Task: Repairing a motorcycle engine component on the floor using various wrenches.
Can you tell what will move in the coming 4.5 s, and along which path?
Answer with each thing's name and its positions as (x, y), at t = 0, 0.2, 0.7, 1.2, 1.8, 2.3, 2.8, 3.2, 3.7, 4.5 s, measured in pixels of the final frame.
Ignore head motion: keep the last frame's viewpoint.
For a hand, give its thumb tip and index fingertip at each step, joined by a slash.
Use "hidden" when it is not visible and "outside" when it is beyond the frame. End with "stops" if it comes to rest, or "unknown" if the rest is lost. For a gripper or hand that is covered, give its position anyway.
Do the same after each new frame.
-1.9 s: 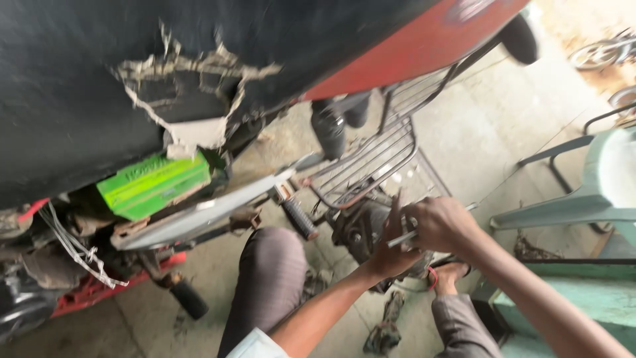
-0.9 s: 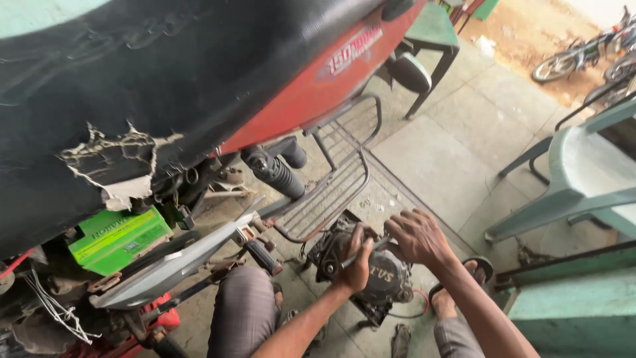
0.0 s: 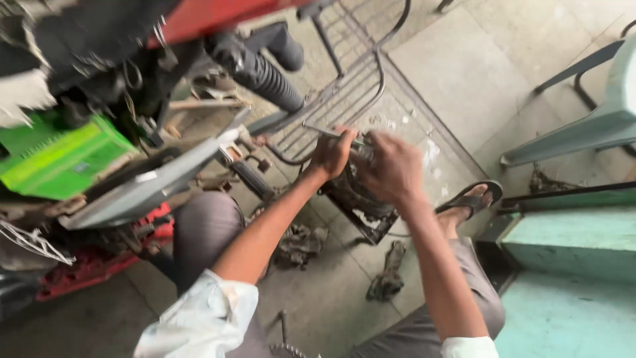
metal T-handle socket wrench: (350, 141) (358, 136) (383, 118) (417, 105) (438, 194) (425, 206) (399, 193) (394, 186) (389, 176) (388, 186)
left hand: (354, 138)/(354, 134) (356, 123)/(356, 143) (383, 104)/(386, 101) (393, 92)/(390, 111) (461, 180)/(473, 170) (444, 206)/(446, 197) (396, 188)/(405, 187) (408, 183)/(401, 180) (392, 173)/(391, 166) (372, 159)/(372, 166)
right hand: (352, 157)/(369, 133) (365, 157)/(388, 109) (390, 151)/(396, 129) (374, 206)/(408, 174) (409, 226)/(399, 220) (380, 201)/(384, 203) (366, 193)/(366, 186) (364, 190)/(368, 191) (359, 190)/(363, 195) (392, 194)/(400, 210)

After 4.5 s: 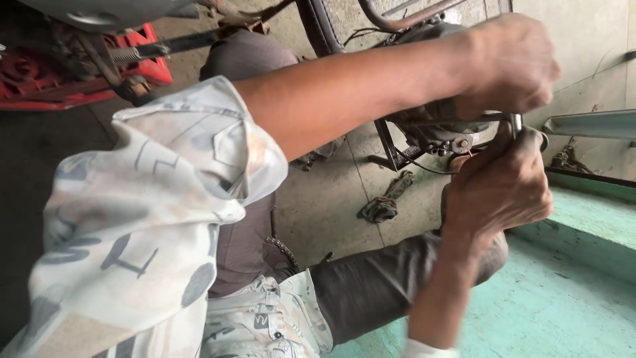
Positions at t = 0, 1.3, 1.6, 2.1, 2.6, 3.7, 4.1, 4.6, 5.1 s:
metal T-handle socket wrench: (502, 117) (487, 126) (480, 121) (510, 87) (485, 126) (503, 105) (499, 65) (445, 43) (430, 36)
left hand: (489, 74)/(488, 84) (509, 85)/(483, 88) (504, 88)/(485, 90) (527, 27)/(526, 17) (550, 74)/(520, 55) (538, 94)/(506, 75) (512, 18)/(514, 62) (440, 1)/(462, 36) outside/(443, 27)
right hand: (514, 129)/(502, 154) (476, 135)/(465, 159) (466, 128)/(442, 147) (482, 121)/(474, 109) (466, 130)/(463, 109) (484, 124)/(478, 120) (497, 81)/(498, 88) (451, 71)/(453, 47) (438, 62)/(430, 18)

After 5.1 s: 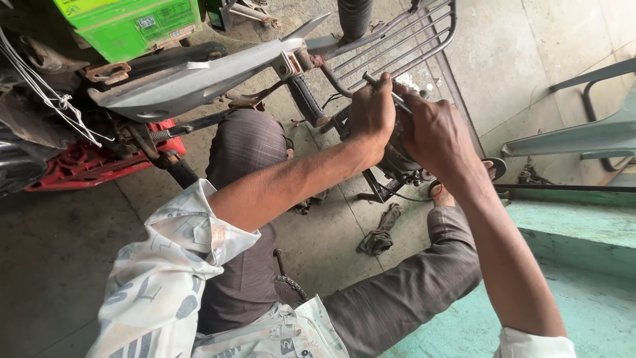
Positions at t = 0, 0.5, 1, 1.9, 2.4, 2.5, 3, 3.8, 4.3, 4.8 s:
metal T-handle socket wrench: (397, 101) (402, 100) (399, 99) (405, 101) (405, 103) (407, 103) (407, 102) (406, 98) (426, 118) (432, 128)
left hand: (385, 76)/(405, 94) (388, 73)/(411, 95) (385, 72)/(409, 92) (392, 75)/(411, 96) (394, 75)/(413, 96) (395, 74)/(414, 96) (396, 73)/(416, 96) (409, 69)/(427, 89) (432, 84)/(422, 96) (446, 112)/(439, 114)
right hand: (406, 118)/(396, 90) (412, 123)/(408, 109) (410, 124)/(407, 112) (413, 122)/(413, 117) (413, 122)/(412, 113) (415, 123)/(413, 116) (413, 119)/(411, 115) (408, 131)/(409, 122) (413, 138)/(406, 138) (426, 138)/(417, 127)

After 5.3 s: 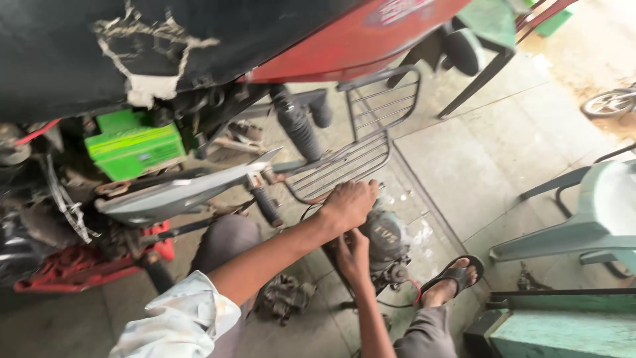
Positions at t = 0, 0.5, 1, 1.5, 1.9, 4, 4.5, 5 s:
metal T-handle socket wrench: (353, 214) (356, 216) (350, 228) (351, 230) (367, 243) (353, 284) (355, 289) (381, 322)
left hand: (370, 205)/(370, 192) (392, 248)/(393, 235) (335, 231)/(340, 223) (346, 224)/(344, 217) (356, 232)/(358, 229) unknown
right hand: (337, 231)/(338, 229) (340, 238)/(347, 221) (351, 238)/(352, 231) (372, 236)/(370, 226) (367, 239)/(369, 232) (332, 294)/(342, 295) (336, 293)/(345, 295) (409, 313)/(411, 302)

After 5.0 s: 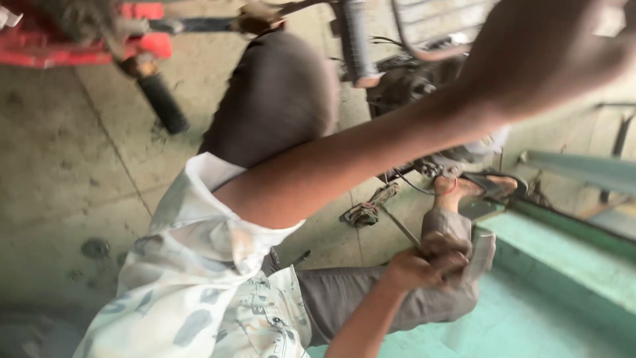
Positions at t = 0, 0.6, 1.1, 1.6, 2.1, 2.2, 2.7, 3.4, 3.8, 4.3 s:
metal T-handle socket wrench: (417, 244) (487, 313) (475, 249) (474, 236) (467, 226) (467, 225) (471, 230) (496, 224) (486, 210) (490, 215)
left hand: outside (460, 283)/(469, 273) (478, 250)/(473, 242) (462, 244)/(475, 225) (473, 248)/(474, 229) (472, 247)/(473, 228) (458, 242)/(475, 229) (469, 242)/(490, 214) (473, 228)/(484, 220) (477, 212)/(472, 206)
right hand: (460, 252)/(464, 236) outside (513, 305)/(505, 296) (492, 257)/(491, 253) (490, 245)/(493, 240) (493, 251)/(495, 239) (500, 263)/(494, 243) (499, 240)/(501, 215) (489, 220)/(504, 206) (500, 226)/(515, 219)

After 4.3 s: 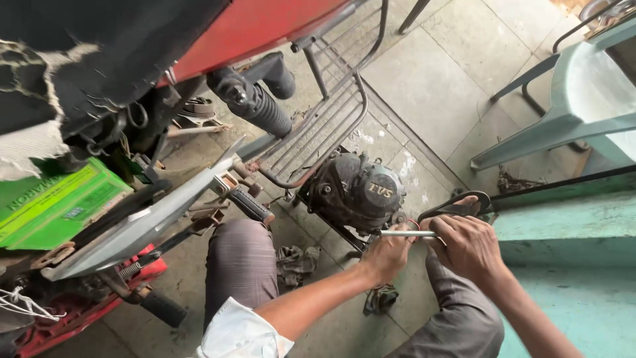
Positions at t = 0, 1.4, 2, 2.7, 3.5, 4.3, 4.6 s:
metal T-handle socket wrench: (417, 235) (419, 216) (420, 214) (421, 206) (424, 194) (418, 202) (416, 204)
left hand: (411, 237)/(407, 234) (384, 206)/(386, 202) (383, 207)/(385, 203) (382, 206)/(386, 198) (383, 205)/(390, 188) (434, 172)/(409, 180) (434, 171)/(412, 185)
right hand: (425, 240)/(429, 229) (447, 225)/(439, 214) (444, 221)/(440, 210) (429, 210)/(435, 204) (422, 184)/(434, 194) (411, 203)/(418, 202) (414, 201)/(421, 205)

